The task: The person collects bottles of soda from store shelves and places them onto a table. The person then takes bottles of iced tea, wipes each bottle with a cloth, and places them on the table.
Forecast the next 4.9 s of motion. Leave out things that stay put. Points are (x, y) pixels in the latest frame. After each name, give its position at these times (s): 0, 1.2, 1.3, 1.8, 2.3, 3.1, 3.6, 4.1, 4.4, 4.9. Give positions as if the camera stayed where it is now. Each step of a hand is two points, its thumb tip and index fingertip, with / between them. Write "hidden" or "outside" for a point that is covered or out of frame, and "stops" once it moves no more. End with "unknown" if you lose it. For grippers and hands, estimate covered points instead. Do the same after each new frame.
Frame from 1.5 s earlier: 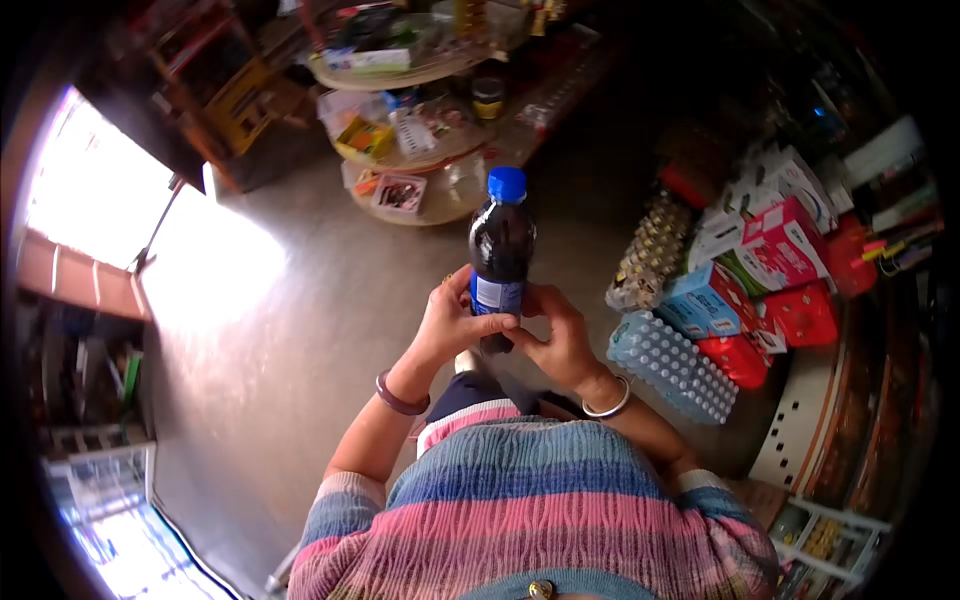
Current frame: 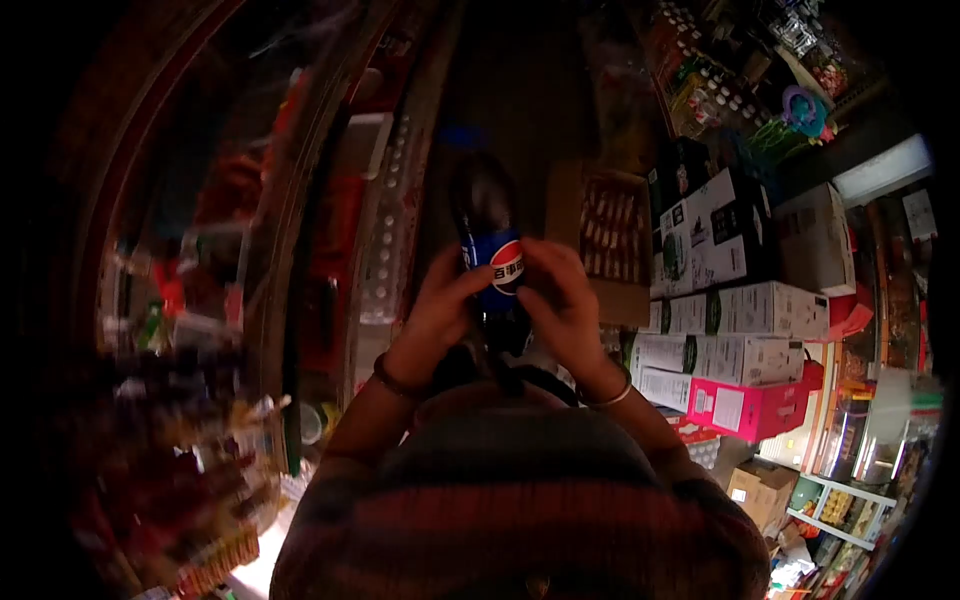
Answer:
Pepsi bottle with blue cap: (489, 243) outside outside outside outside hidden hidden hidden hidden hidden
left hand: (489, 263)/(489, 231) outside outside outside outside outside outside outside outside outside
right hand: (517, 292)/(527, 239) outside outside outside outside outside outside/(659, 2) (656, 8)/(659, 1) outside/(654, 2) (644, 1)/(644, 4)

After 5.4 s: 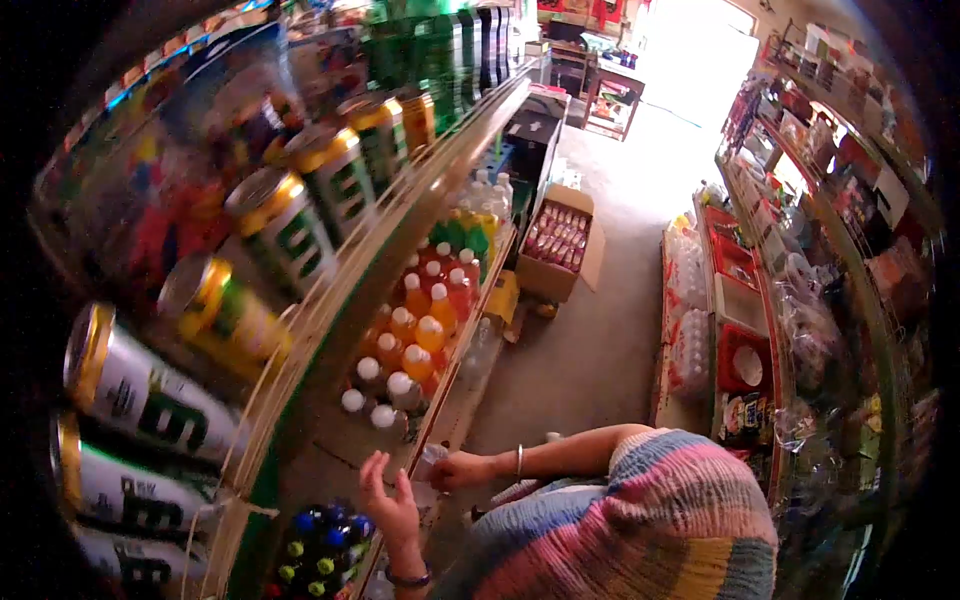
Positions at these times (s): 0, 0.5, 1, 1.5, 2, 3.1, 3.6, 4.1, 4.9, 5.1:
left hand: (401, 472)/(386, 459) (615, 323)/(611, 311) (635, 262)/(632, 259) (651, 176)/(649, 174) (666, 139)/(665, 137) (657, 99)/(657, 97) (655, 89)/(654, 89) (647, 75)/(647, 73) (636, 69)/(631, 63) (637, 69)/(632, 64)
right hand: (437, 487)/(429, 484) (609, 337)/(597, 330) (667, 235)/(661, 230) (672, 182)/(667, 180) (684, 139)/(681, 136) (669, 104)/(667, 104) (666, 90)/(664, 89) (655, 75)/(654, 75) (639, 64)/(639, 61) (640, 64)/(639, 61)

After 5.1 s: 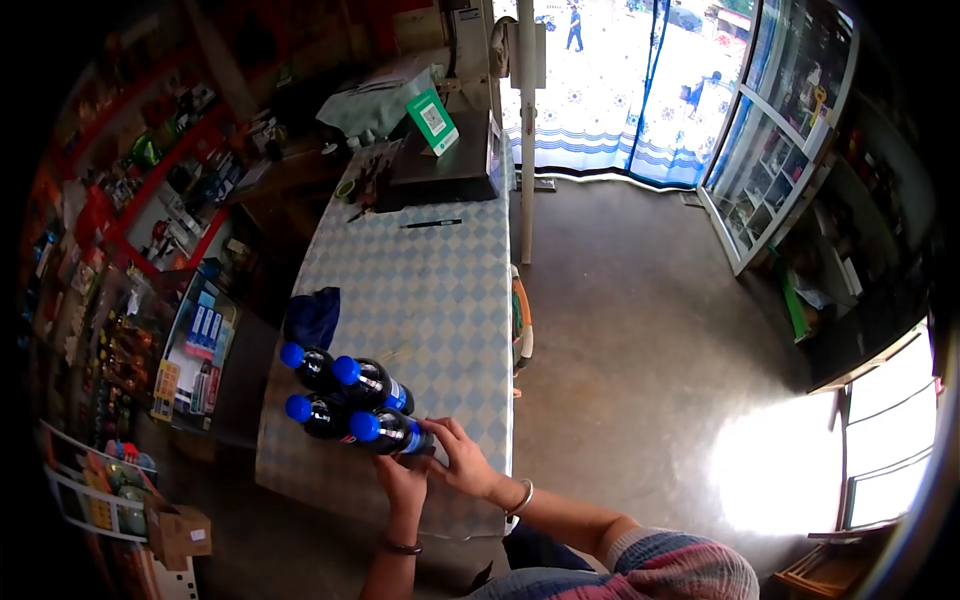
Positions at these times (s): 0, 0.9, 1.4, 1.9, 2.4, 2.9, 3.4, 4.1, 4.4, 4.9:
Pepsi bottle with blue cap: (393, 433) outside hidden hidden hidden hidden hidden hidden hidden hidden
left hand: (430, 450)/(391, 430) outside unknown
right hand: (427, 461)/(425, 422) outside unknown

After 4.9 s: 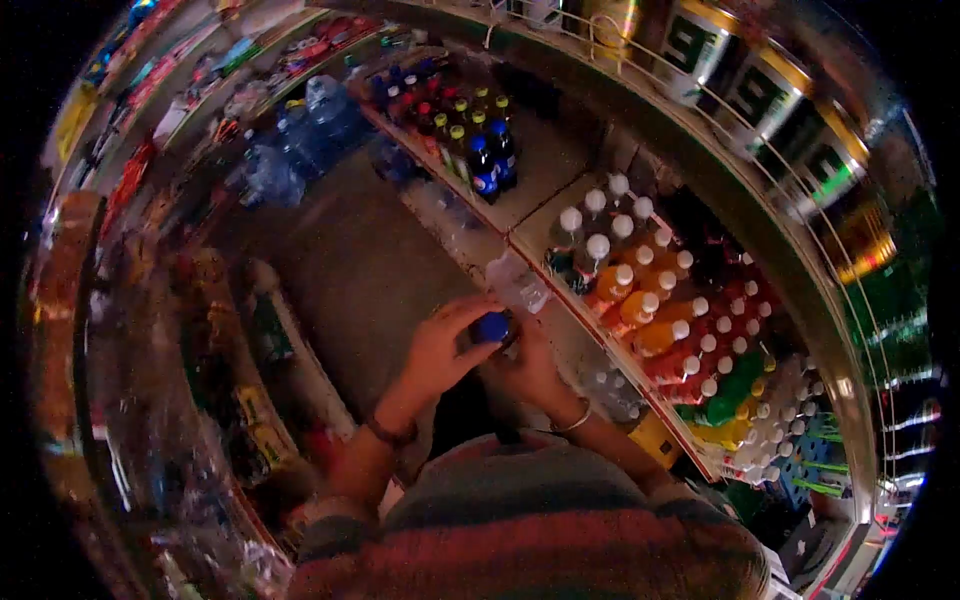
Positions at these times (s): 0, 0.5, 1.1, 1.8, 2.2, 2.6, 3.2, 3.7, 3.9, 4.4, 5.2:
Pepsi bottle with blue cap: (494, 330) (519, 139) hidden hidden hidden hidden hidden hidden hidden hidden hidden
left hand: (495, 347)/(497, 307) (515, 126)/(527, 114) unknown
right hand: (487, 352)/(505, 309) (508, 158)/(535, 147) (535, 141)/(546, 135) (536, 142)/(547, 137) (535, 142)/(546, 138) (535, 142)/(545, 138) (534, 144)/(544, 141) (507, 153)/(515, 151) (500, 204)/(500, 201) (544, 519)/(557, 511) outside

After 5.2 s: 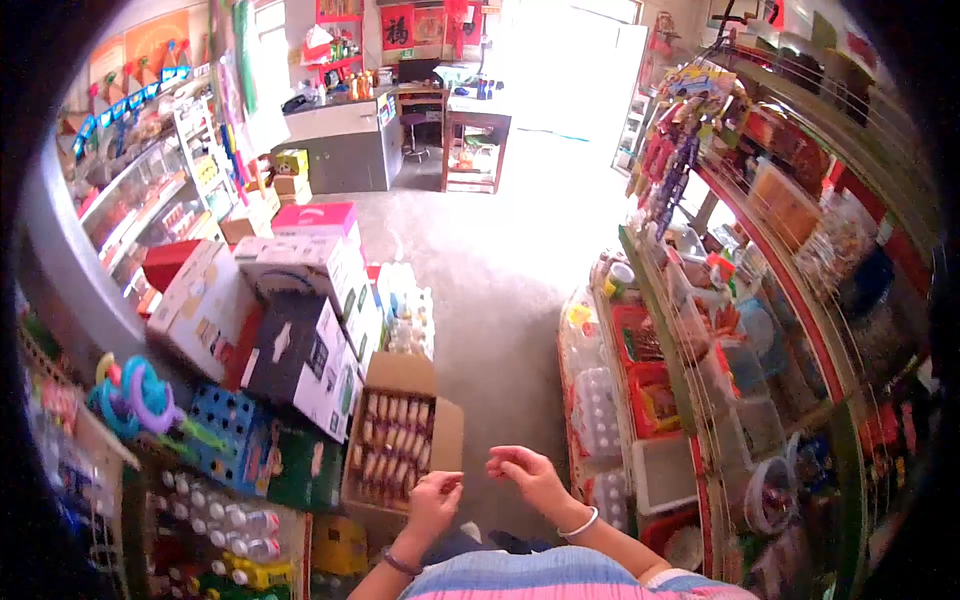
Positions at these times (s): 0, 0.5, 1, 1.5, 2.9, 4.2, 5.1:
Pepsi bottle with blue cap: hidden hidden (484, 87) (484, 87) (484, 87) (478, 84) (462, 102)
left hand: (458, 486)/(459, 476) (527, 310)/(528, 302) (486, 223)/(484, 220) (482, 156)/(483, 154) (479, 96)/(479, 93) (483, 86)/(477, 85) (466, 99)/(460, 105)
right hand: (502, 462)/(492, 452) (562, 312)/(555, 308) (507, 207)/(502, 207) (502, 163)/(499, 163) (491, 99)/(490, 99) (485, 88)/(484, 84) (474, 103)/(460, 102)

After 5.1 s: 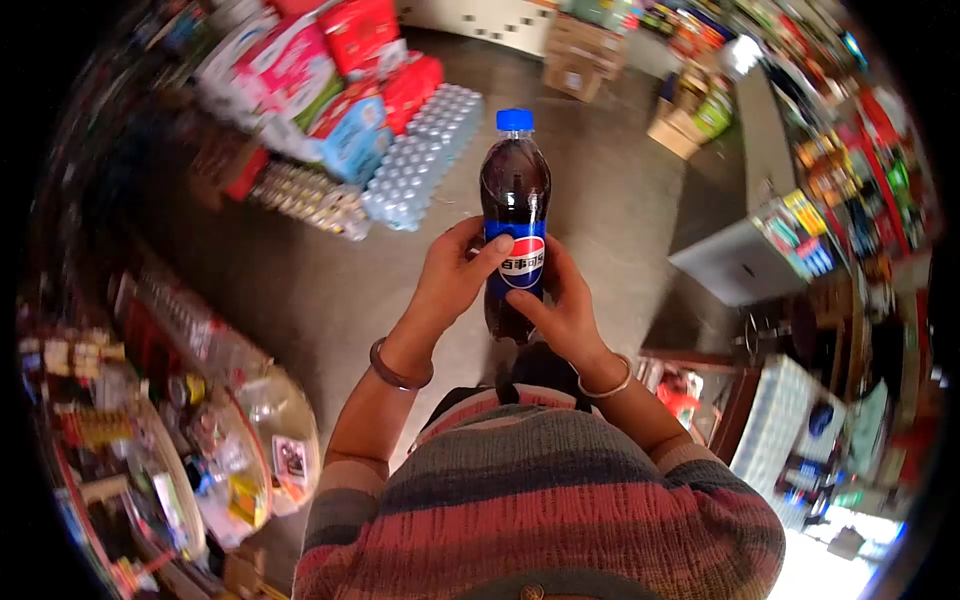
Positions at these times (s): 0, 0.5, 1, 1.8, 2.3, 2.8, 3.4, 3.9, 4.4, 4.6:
Pepsi bottle with blue cap: (514, 228) (279, 153) (167, 175) (125, 188) (108, 174) (98, 166) (111, 131) (130, 96) (146, 86) (148, 87)
left hand: (511, 242)/(504, 225) (279, 151)/(270, 153) (156, 172)/(159, 178) (114, 181)/(114, 183) (102, 166)/(99, 168) (94, 162)/(92, 160) (108, 127)/(108, 125) (125, 95)/(126, 91) (141, 85)/(143, 80) (143, 86)/(145, 81)
right hand: (507, 293)/(536, 230) (296, 182)/(298, 146) (179, 185)/(180, 167) (138, 200)/(137, 187) (117, 185)/(119, 174) (104, 174)/(104, 163) (115, 137)/(117, 129) (131, 102)/(136, 94) (147, 91)/(150, 87) (148, 93)/(152, 89)

